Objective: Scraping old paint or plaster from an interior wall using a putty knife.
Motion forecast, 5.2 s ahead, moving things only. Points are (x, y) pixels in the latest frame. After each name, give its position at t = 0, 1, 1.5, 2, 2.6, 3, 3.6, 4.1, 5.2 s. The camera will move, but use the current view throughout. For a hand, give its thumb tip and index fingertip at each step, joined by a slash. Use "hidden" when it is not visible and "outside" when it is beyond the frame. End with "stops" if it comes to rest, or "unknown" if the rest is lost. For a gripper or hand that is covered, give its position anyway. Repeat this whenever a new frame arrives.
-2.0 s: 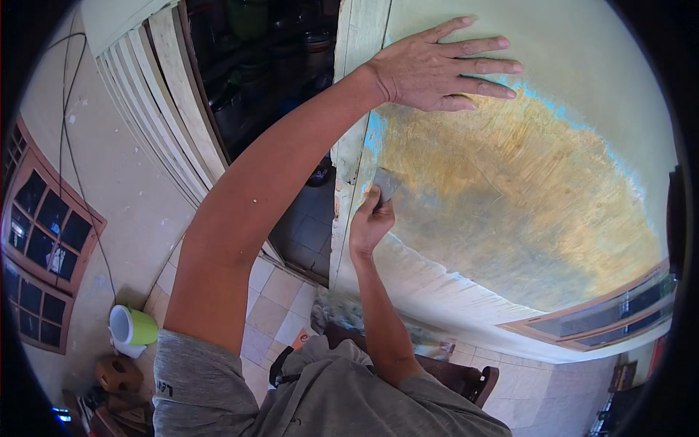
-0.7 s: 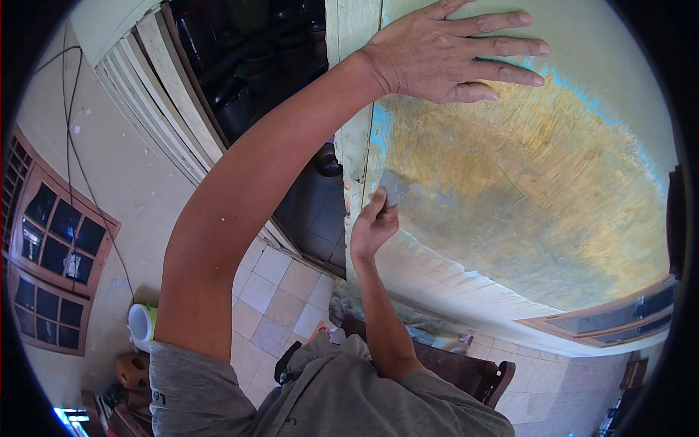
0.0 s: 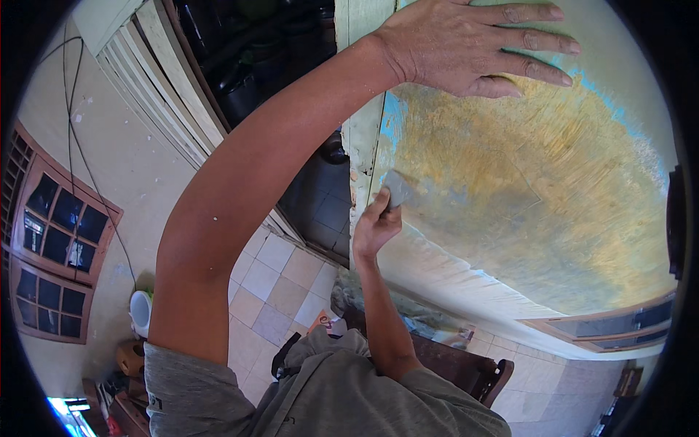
metal putty knife with wooden handle: (392, 194) (386, 210) (427, 165) (545, 127) (544, 138) (527, 99) (521, 110) (525, 98) (522, 96)
right hand: (384, 190)/(371, 196) (382, 204)/(372, 206) (419, 159)/(403, 166) (538, 122)/(517, 129) (539, 130)/(551, 92) (519, 104)/(503, 79) (507, 110)/(492, 87) (509, 101)/(494, 76) (505, 97)/(482, 78)

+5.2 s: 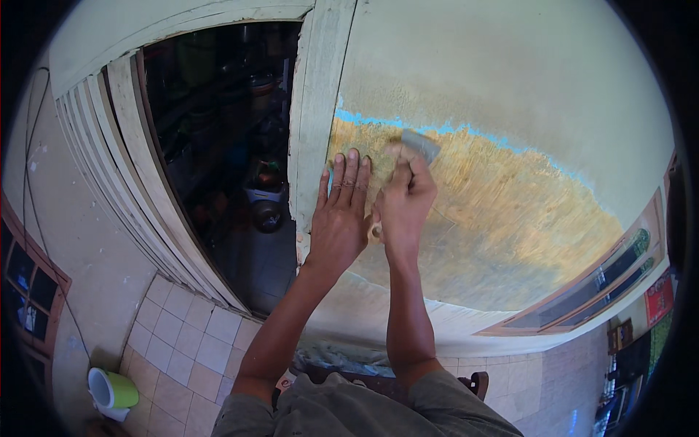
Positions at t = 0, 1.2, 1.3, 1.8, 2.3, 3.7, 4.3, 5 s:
metal putty knife with wooden handle: (412, 158) (402, 154) (404, 139) (393, 154) (390, 150) (396, 161) (400, 139) (399, 128)
left hand: (370, 210)/(363, 160) (358, 207)/(361, 160) (359, 206)/(360, 158) (355, 206)/(357, 160) (351, 205)/(356, 160) (360, 207)/(358, 161) stops
right hand: (401, 162)/(387, 153) (391, 158)/(376, 148) (389, 149)/(373, 139) (382, 161)/(368, 154) (380, 157)/(366, 149) (386, 166)/(370, 155) (392, 145)/(374, 137) (388, 132)/(370, 122)

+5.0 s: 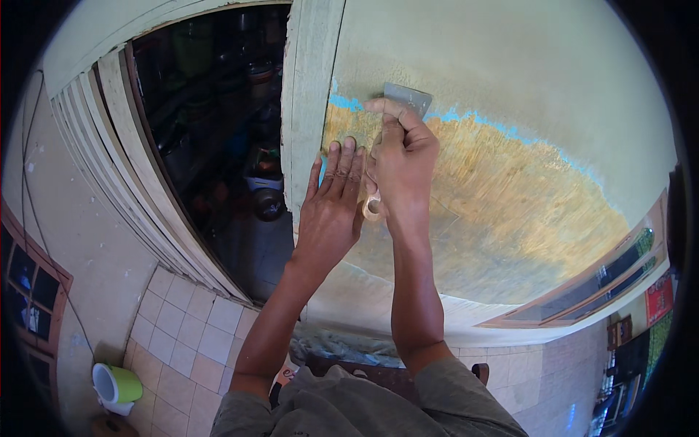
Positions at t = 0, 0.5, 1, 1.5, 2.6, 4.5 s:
metal putty knife with wooden handle: (401, 116) (377, 133) (378, 134) (367, 112) (360, 129) (352, 140)
left hand: (357, 202)/(358, 151) (346, 205)/(352, 159) (341, 203)/(349, 164) (335, 206)/(347, 167) (364, 155)/(375, 156) (344, 137)/(341, 186)
right hand: (388, 120)/(368, 108) (364, 140)/(347, 131) (365, 149)/(348, 139) (350, 122)/(330, 115) (378, 126)/(375, 98) (483, 156)/(510, 138)

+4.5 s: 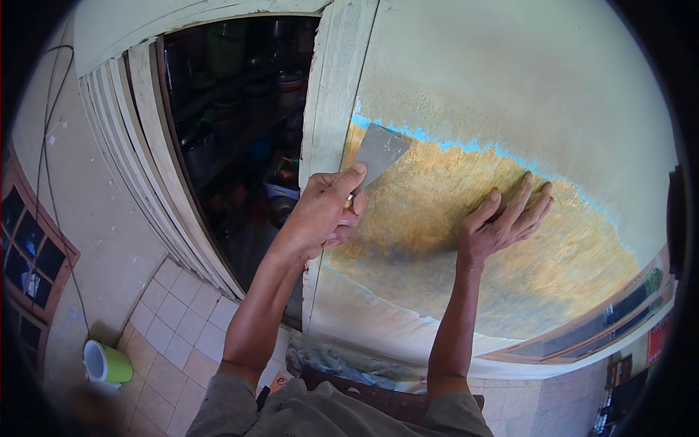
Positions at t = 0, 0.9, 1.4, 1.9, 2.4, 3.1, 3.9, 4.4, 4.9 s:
metal putty knife with wooden handle: (369, 166) (371, 157) (379, 151) (366, 171) (368, 143) (365, 148) (363, 142) (362, 177) (374, 153)
left hand: (361, 163)/(354, 212) (361, 159)/(348, 206) (372, 146)/(357, 195) (359, 163)/(344, 212) (356, 144)/(343, 192) (353, 150)/(340, 196) (355, 149)/(337, 198) (355, 168)/(338, 214) (362, 145)/(344, 193)

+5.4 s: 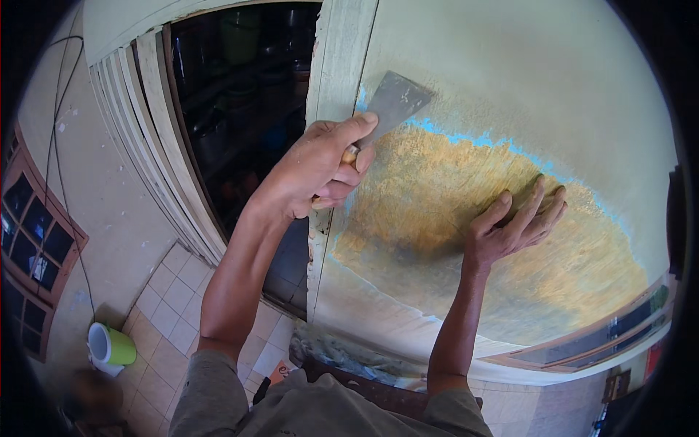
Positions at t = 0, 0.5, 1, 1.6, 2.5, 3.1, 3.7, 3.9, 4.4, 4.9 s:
metal putty knife with wooden handle: (382, 116) (379, 169) (379, 139) (376, 159) (373, 124) (376, 161) (403, 110) (384, 169) (403, 133) (412, 117)
left hand: (372, 120)/(349, 175) (373, 162)/(350, 212) (371, 131)/(350, 184) (367, 149)/(346, 198) (361, 122)/(341, 175) (370, 148)/(350, 198) (391, 118)/(370, 175) (381, 156)/(360, 208) (393, 136)/(371, 193) (401, 122)/(383, 179)

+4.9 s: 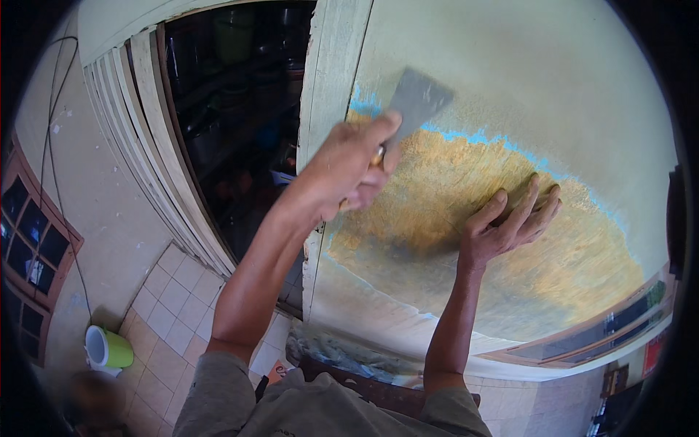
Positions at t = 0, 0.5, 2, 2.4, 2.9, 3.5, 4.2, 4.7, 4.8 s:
metal putty knife with wooden handle: (406, 114) (404, 169) (368, 144) (358, 151) (352, 149) (364, 133) (378, 101) (394, 121) (385, 160)
left hand: (395, 119)/(378, 177) (397, 157)/(381, 211) (353, 138)/(333, 190) (346, 142)/(326, 194) (344, 141)/(318, 192) (352, 132)/(330, 182) (363, 106)/(341, 160) (381, 120)/(366, 179) (375, 146)/(359, 202)

